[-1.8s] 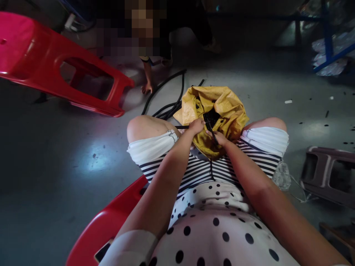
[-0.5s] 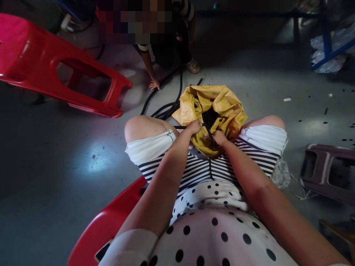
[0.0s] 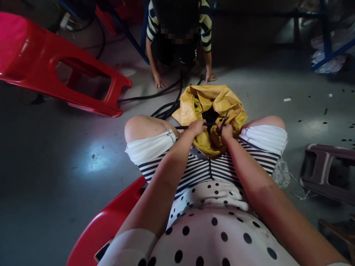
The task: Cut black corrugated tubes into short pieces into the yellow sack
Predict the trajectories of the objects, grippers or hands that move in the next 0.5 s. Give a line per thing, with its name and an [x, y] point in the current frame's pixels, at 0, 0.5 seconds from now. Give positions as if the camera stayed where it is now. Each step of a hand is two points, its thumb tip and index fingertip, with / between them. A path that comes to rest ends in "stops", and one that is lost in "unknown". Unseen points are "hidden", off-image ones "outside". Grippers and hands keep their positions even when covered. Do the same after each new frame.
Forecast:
dark scissors: [222, 126] [215, 131]
left hand: [207, 127]/[207, 125] [200, 116]/[201, 113]
right hand: [214, 123]/[216, 127] [207, 129]/[213, 131]

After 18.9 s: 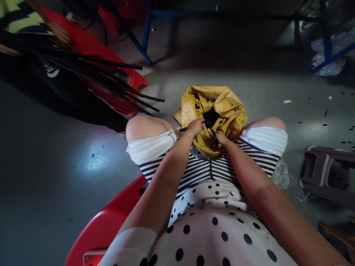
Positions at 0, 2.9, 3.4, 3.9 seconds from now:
black corrugated tube: [185, 129] [202, 125] [202, 121] [203, 125]

